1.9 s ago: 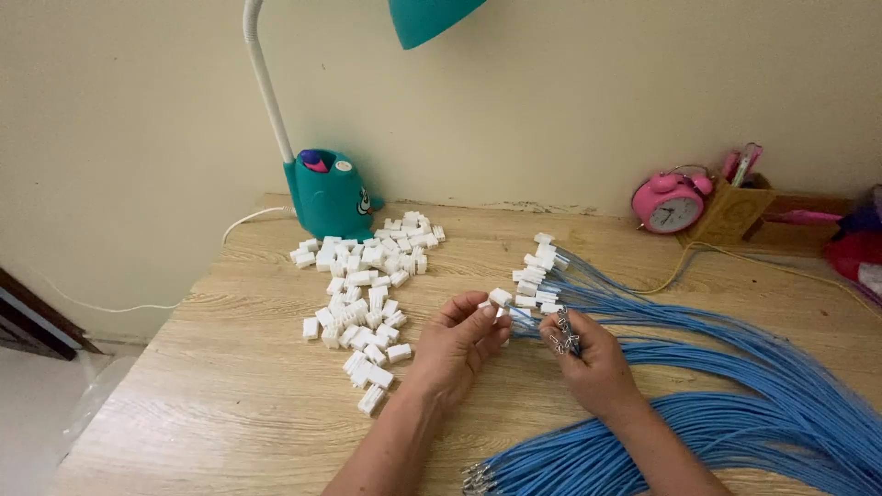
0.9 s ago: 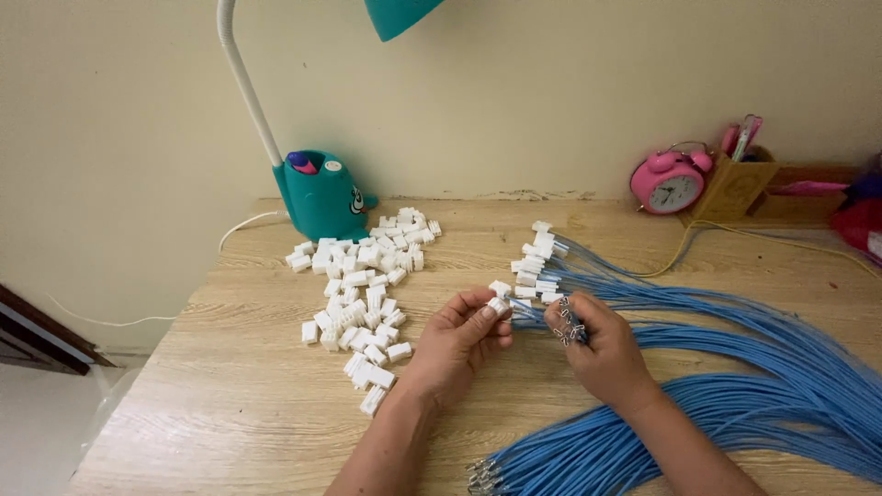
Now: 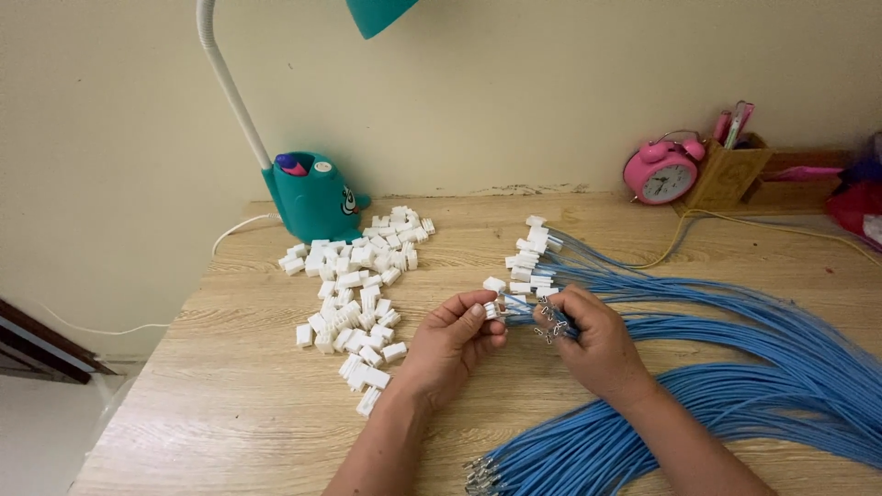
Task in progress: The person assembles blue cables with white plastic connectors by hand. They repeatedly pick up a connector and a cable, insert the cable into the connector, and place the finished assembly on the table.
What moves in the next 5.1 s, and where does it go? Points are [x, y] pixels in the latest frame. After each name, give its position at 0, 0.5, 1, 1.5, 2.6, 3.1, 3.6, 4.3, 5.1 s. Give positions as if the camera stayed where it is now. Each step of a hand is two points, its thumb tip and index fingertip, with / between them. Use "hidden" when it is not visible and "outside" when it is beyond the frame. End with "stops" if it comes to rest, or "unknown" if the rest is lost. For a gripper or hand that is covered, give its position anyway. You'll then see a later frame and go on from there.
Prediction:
white plastic connector: [491, 310] [494, 310] [504, 315] [510, 316] hidden hidden hidden hidden hidden
left hand: [481, 309]/[493, 297] [485, 308]/[492, 298] [497, 314]/[500, 306] [502, 312]/[506, 307] [522, 316]/[522, 316] [517, 311]/[515, 305] [509, 315]/[514, 308] [508, 313]/[508, 299] [505, 311]/[506, 292]
right hand: [540, 315]/[540, 317] [548, 324]/[539, 316] [547, 333]/[535, 318] [546, 335]/[532, 323] [524, 349]/[514, 334] [537, 326]/[536, 320] [567, 279]/[558, 294] [550, 295]/[546, 312] [539, 312]/[538, 313]

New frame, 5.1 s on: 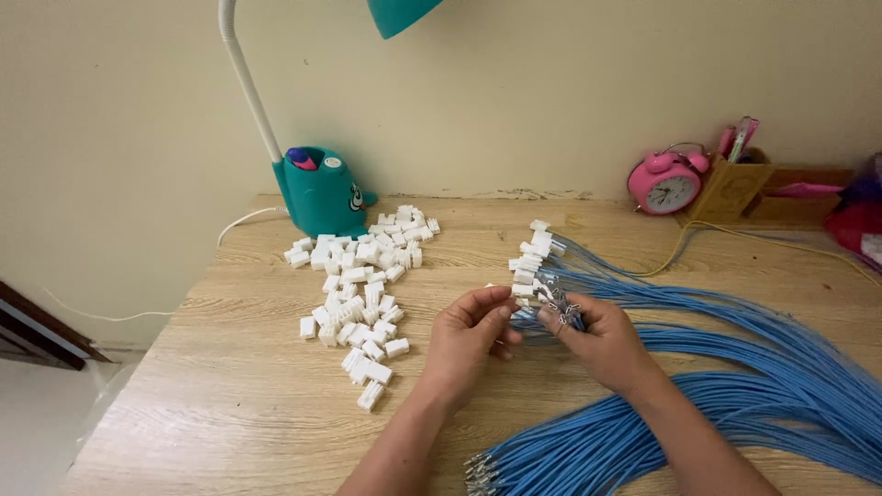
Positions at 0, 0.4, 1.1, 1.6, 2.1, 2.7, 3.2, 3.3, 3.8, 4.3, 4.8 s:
bunch of blue cables with metal terminals: [671, 338] [672, 340] [670, 340] [676, 339] [695, 328] [691, 334] [693, 334] [693, 335] [696, 334] [694, 341] [697, 344]
white plastic connector: hidden hidden hidden [399, 366] [511, 290] [511, 306] [514, 309] [514, 308] [516, 308] stops
left hand: [508, 311]/[509, 293] [515, 315]/[517, 309] [415, 368]/[407, 347] [400, 380]/[405, 357] [509, 300]/[517, 278] [506, 313]/[518, 293] [505, 319]/[516, 296] [506, 319]/[515, 295] [514, 320]/[520, 298] [524, 323]/[528, 304] [523, 321]/[527, 303]
right hand: [541, 313]/[540, 314] [539, 314]/[536, 318] [551, 310]/[548, 308] [551, 302]/[554, 315] [567, 289]/[573, 308] [556, 310]/[555, 318] [558, 315]/[557, 319] [558, 315]/[557, 319] [549, 323]/[555, 327] [549, 320]/[551, 324] [557, 310]/[545, 312]

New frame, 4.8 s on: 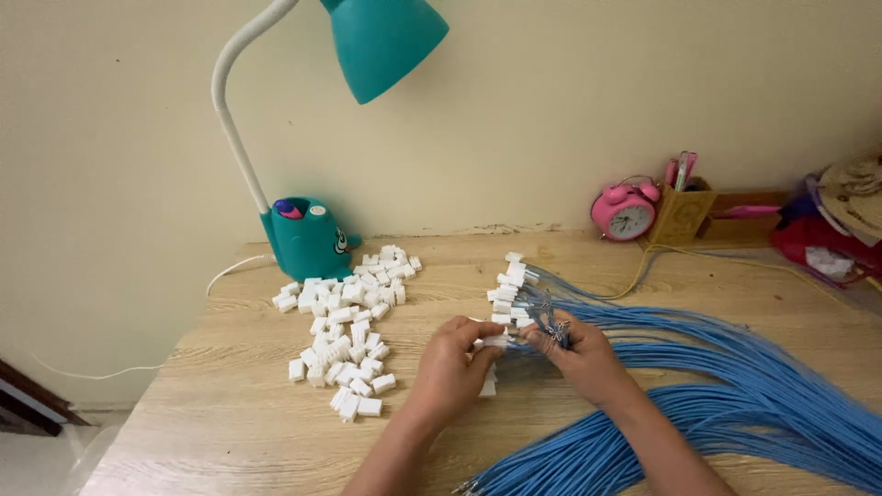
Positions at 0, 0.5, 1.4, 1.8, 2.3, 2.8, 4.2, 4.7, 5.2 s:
white plastic connector: [495, 340] [495, 403] stops
white plastic connector: hidden hidden hidden hidden [450, 326] [479, 322] [484, 331] stops
left hand: [499, 347]/[502, 330] [511, 337]/[510, 337] [507, 334]/[505, 327] [385, 387]/[388, 370] [458, 333]/[451, 324] [482, 333]/[478, 313] [486, 343]/[481, 311] [484, 345]/[486, 314] [486, 345]/[486, 317]
right hand: [530, 335]/[520, 338] [521, 358]/[510, 347] [526, 345]/[528, 342] [525, 343]/[526, 338] [531, 336]/[531, 334] [530, 333]/[529, 341] [523, 340]/[525, 336] stops

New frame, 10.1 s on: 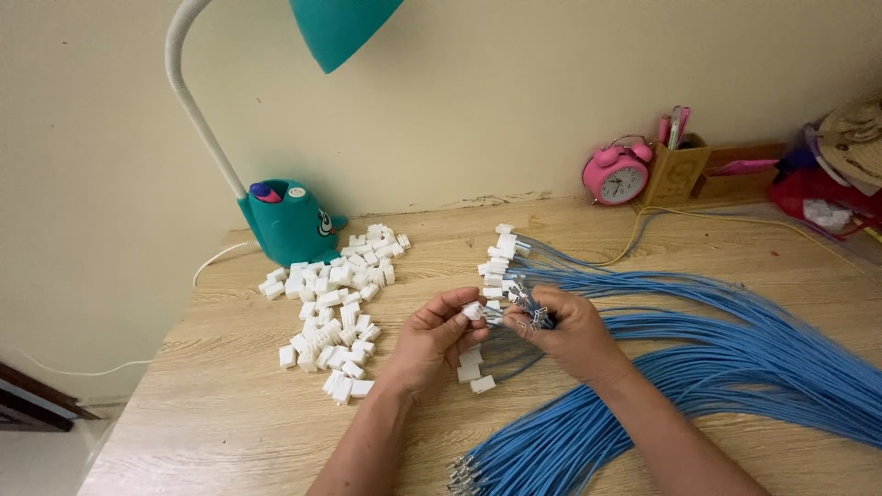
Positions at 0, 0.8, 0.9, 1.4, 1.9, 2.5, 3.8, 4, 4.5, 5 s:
bunch of blue cables with metal terminals: [650, 327] [649, 324] [649, 325] [649, 328] [643, 329] [646, 325] [631, 328] [629, 327] [630, 329] [647, 323]
left hand: [467, 316]/[474, 291] [479, 322]/[483, 295] [481, 322]/[482, 294] [488, 322]/[489, 294] [489, 324]/[490, 300] [485, 305]/[478, 279] [371, 306]/[373, 294] [371, 333]/[367, 319] [369, 327]/[370, 329] [465, 315]/[469, 285]
right hand: [507, 322]/[511, 318] [506, 318]/[511, 317] [505, 321]/[514, 320] [499, 327]/[508, 318] [502, 325]/[504, 326] [511, 318]/[502, 313] [508, 318]/[511, 315] [509, 318]/[510, 319] [509, 315]/[511, 320] [523, 294]/[522, 307]

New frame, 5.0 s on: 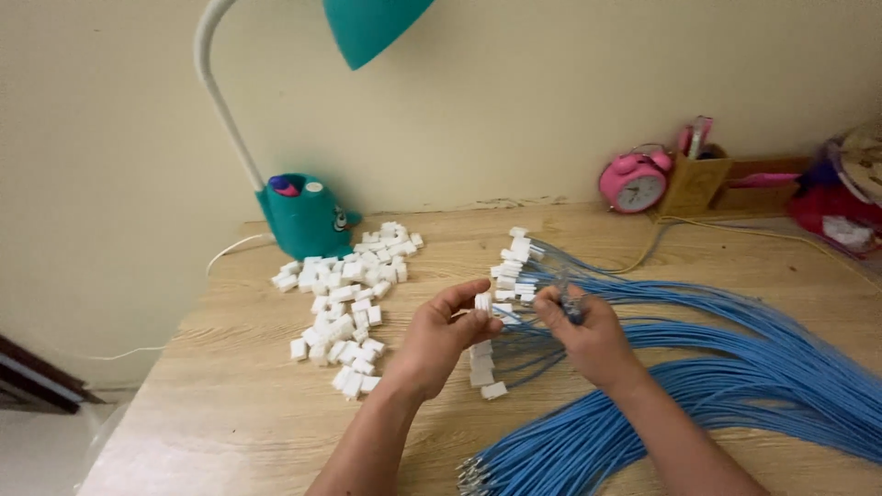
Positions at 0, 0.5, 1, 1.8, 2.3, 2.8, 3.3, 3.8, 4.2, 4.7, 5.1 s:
white plastic connector: [482, 302] [484, 304] [492, 316] [487, 315] [497, 314] [503, 312] [506, 308] [498, 312] hidden hidden hidden
left hand: [479, 316]/[484, 286] [485, 317]/[484, 289] [485, 322]/[493, 302] [484, 316]/[489, 296] [492, 317]/[492, 301] [497, 315]/[495, 297] [493, 308]/[492, 294] [487, 308]/[480, 293] [498, 303]/[494, 285] [509, 314]/[511, 310] [498, 306]/[501, 311]
right hand: [538, 298]/[537, 310] [532, 298]/[527, 306] [532, 301]/[527, 316] [526, 317]/[529, 321] [520, 312]/[534, 326] [523, 309]/[526, 322] [526, 294]/[520, 313] [517, 312]/[521, 304] [516, 322]/[514, 317] [513, 343]/[514, 329] [522, 313]/[520, 307]

